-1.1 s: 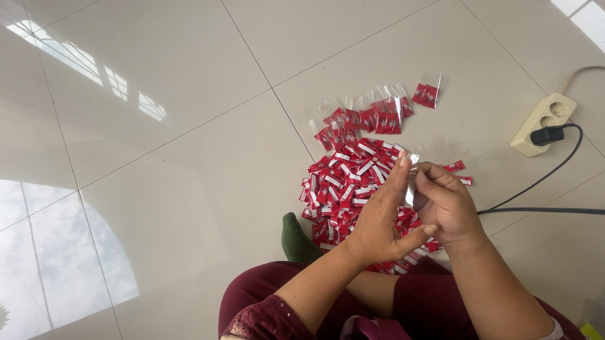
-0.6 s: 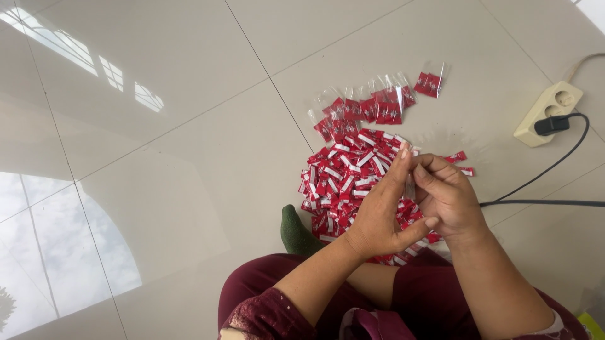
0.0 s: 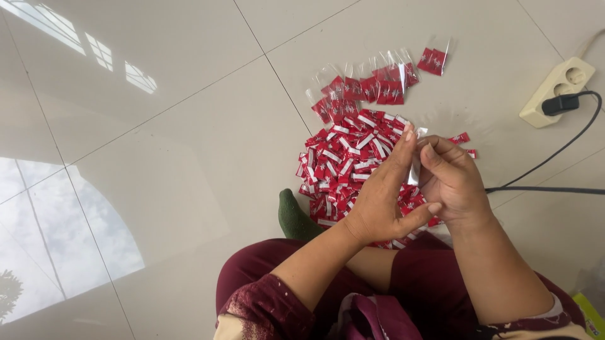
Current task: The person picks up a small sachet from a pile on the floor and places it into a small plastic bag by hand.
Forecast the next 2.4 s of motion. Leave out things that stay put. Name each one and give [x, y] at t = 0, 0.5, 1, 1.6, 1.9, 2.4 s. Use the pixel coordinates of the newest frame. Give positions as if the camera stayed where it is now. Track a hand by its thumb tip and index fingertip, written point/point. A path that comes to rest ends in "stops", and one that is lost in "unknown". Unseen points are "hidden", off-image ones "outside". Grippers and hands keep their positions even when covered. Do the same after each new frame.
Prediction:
right hand: [426, 147]/[418, 151] [421, 150]/[412, 150] [429, 147]/[417, 149] [417, 157]/[412, 150] [416, 160]/[410, 150] [433, 158]/[424, 152]

